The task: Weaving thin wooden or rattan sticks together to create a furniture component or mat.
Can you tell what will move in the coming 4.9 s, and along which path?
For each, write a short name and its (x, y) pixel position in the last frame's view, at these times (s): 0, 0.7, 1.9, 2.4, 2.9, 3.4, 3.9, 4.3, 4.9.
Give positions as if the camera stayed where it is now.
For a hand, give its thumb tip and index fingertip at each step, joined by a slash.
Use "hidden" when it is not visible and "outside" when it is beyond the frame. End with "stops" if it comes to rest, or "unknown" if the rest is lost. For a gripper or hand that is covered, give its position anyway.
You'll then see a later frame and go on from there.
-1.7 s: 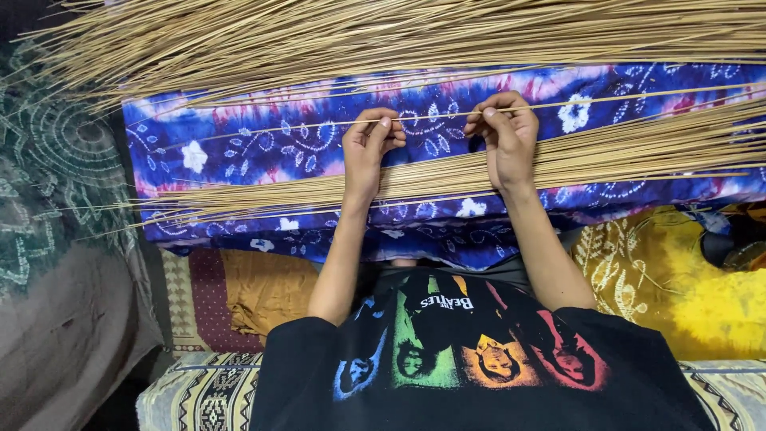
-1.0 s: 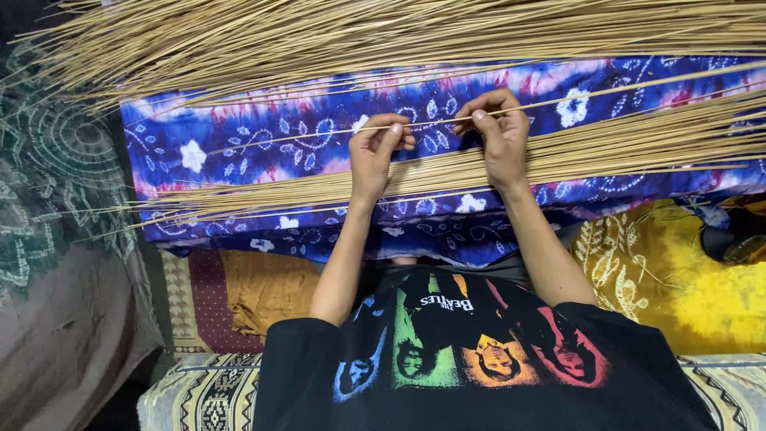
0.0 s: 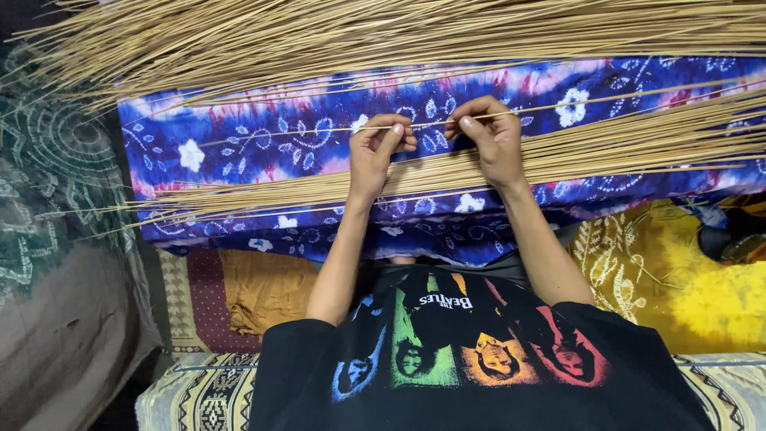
single thin rattan stick: (485, 117) (496, 110) (527, 104) (538, 105) (541, 103) (552, 100) (545, 104) (546, 106) (547, 110)
left hand: (401, 125)/(408, 120) (398, 122)/(405, 118) (397, 123)/(404, 117) (398, 125)/(406, 119) (390, 122)/(400, 118) (347, 117)/(379, 110) (352, 117)/(385, 110) (367, 115)/(385, 107) (392, 124)/(397, 113)
right hand: (461, 117)/(458, 115) (481, 102)/(480, 100) (494, 104)/(502, 87) (493, 107)/(505, 83) (474, 109)/(470, 106) (474, 108)/(473, 106) (465, 112)/(462, 111) (460, 114)/(456, 112) (453, 123)/(449, 119)

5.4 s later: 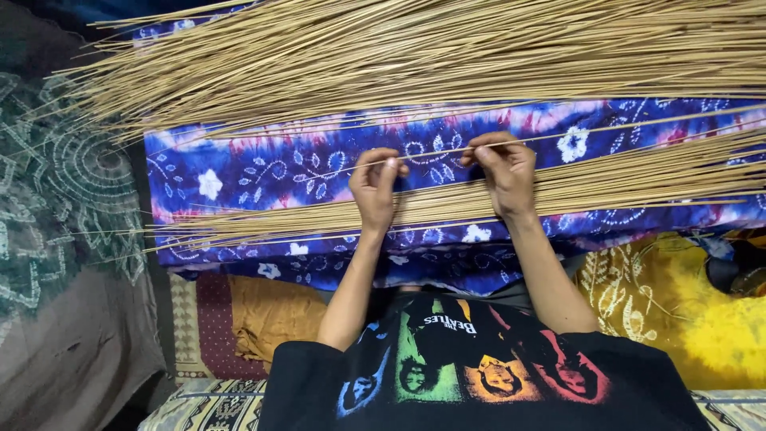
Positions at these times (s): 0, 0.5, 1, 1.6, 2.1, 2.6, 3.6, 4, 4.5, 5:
single thin rattan stick: (539, 138) (505, 136) (486, 142) (440, 151) (429, 153) (422, 152) (409, 156) (369, 161) (351, 163) (334, 161)
left hand: (394, 158)/(395, 153) (363, 155)/(367, 151) (361, 157)/(364, 152) (379, 153)/(382, 150) (395, 157)/(395, 153) (391, 155)/(394, 152) (388, 155)/(391, 153) (400, 157)/(401, 153) stops
right hand: (478, 147)/(474, 142) (495, 135)/(490, 132) (489, 142)/(482, 138) (477, 145)/(472, 142) (475, 147)/(470, 144) (481, 143)/(476, 140) (473, 152)/(468, 148) (469, 157)/(463, 153) (479, 149)/(473, 143) (473, 153)/(468, 149)

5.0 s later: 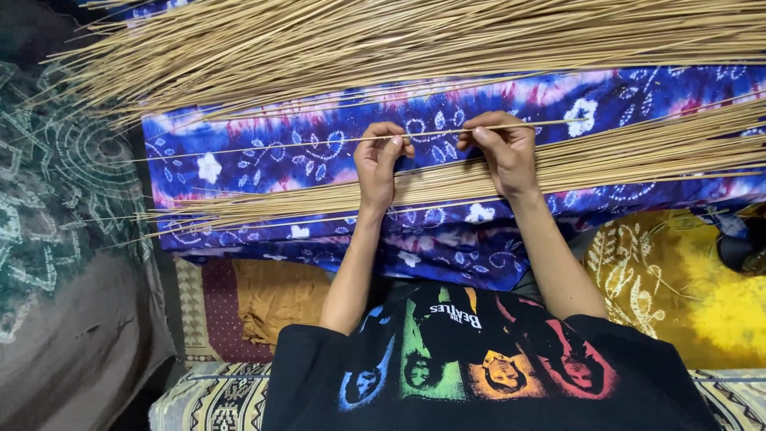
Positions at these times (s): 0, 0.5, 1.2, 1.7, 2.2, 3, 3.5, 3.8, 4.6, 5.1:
single thin rattan stick: (329, 142) (303, 150) (292, 150) (285, 153) (275, 147) (272, 159) (279, 164) (264, 162) (275, 157) (280, 153)
left hand: (400, 135)/(402, 130) (402, 137)/(408, 132) (404, 133)/(408, 119) (406, 135)/(412, 128) (395, 132)/(402, 126) (400, 135)/(405, 128) (417, 145)/(423, 140) (413, 146)/(420, 142) (405, 137)/(410, 131) (403, 135)/(407, 130)
right hand: (476, 130)/(470, 126) (477, 126)/(470, 124) (472, 124)/(463, 124) (479, 122)/(473, 120) (476, 121)/(470, 117) (486, 119)/(484, 106) (464, 138)/(464, 131) (486, 120)/(482, 126) (474, 126)/(464, 122) (471, 129)/(464, 120)

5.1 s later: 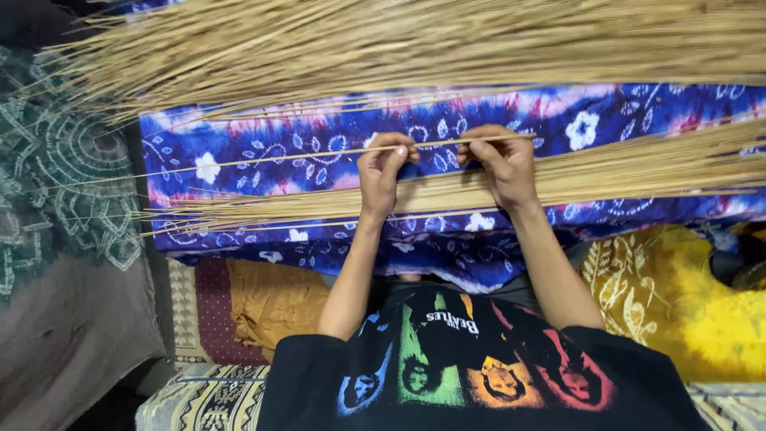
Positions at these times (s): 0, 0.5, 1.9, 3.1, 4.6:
single thin rattan stick: (281, 158) (292, 147) (286, 178) (284, 165) (325, 151)
right hand: (473, 141)/(466, 133) (474, 139)/(466, 132) (486, 130)/(477, 127) (504, 125)/(483, 126) (507, 124)/(506, 119)

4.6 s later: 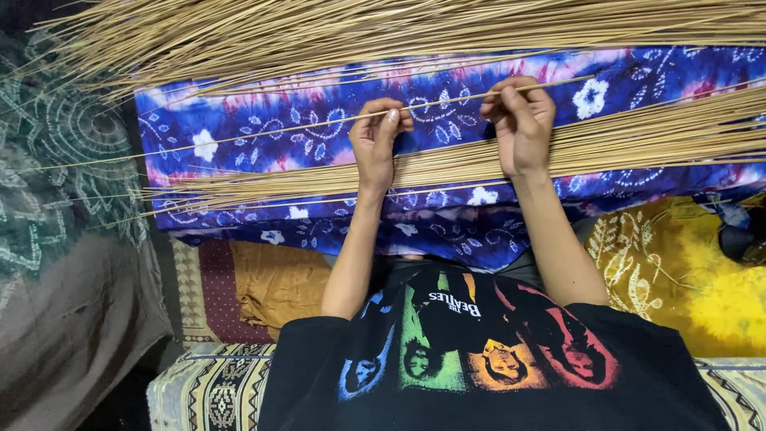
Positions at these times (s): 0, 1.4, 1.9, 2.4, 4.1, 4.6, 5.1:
single thin rattan stick: (314, 126) (387, 116) (422, 104) (435, 98) (463, 104) (476, 98) (478, 98)
left hand: (397, 114)/(399, 103) (410, 117)/(412, 108) (393, 109)/(398, 102) (382, 108)/(386, 100) unknown
right hand: (505, 91)/(503, 86) (472, 105)/(471, 97) (495, 89)/(488, 87) (519, 81)/(510, 81) (491, 91)/(487, 88) (491, 91)/(485, 89) (488, 94)/(482, 92)

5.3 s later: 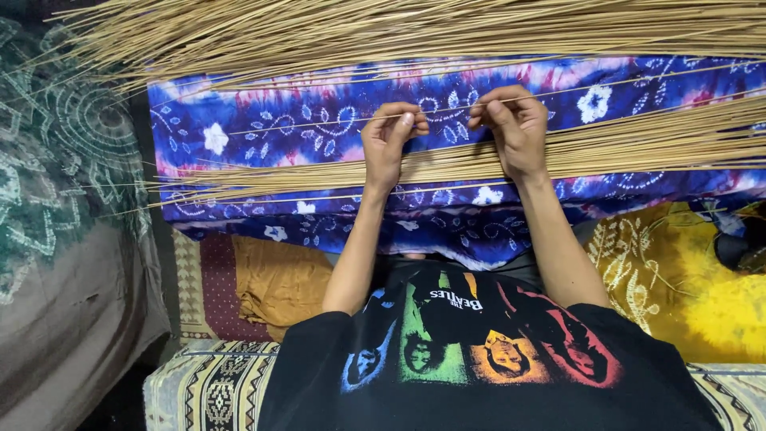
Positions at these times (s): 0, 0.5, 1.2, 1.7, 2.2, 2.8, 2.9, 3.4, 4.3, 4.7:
single thin rattan stick: (494, 103) (498, 98) (504, 101) (609, 98) hidden hidden hidden hidden hidden hidden
small bundle of rattan sticks: (476, 162) (476, 162) (476, 162) (476, 162) (476, 162) (483, 162) (482, 161) (481, 189) (483, 164) (482, 166)
left hand: (409, 114)/(415, 109) (356, 106)/(360, 100) (356, 145)/(355, 142) (440, 128)/(450, 123) (349, 167)/(353, 160) (409, 200)/(390, 147) (410, 204)/(391, 149) (389, 195)/(393, 177) (387, 183)/(385, 157) (384, 181)/(380, 155)
right hand: (491, 103)/(485, 100) (503, 97)/(497, 94) (496, 101)/(492, 95) (486, 118)/(483, 116) (699, 134)/(701, 137) (598, 161)/(618, 126) (563, 178)/(587, 122) (575, 186)/(579, 159) (586, 177)/(598, 131) (571, 177)/(592, 135)

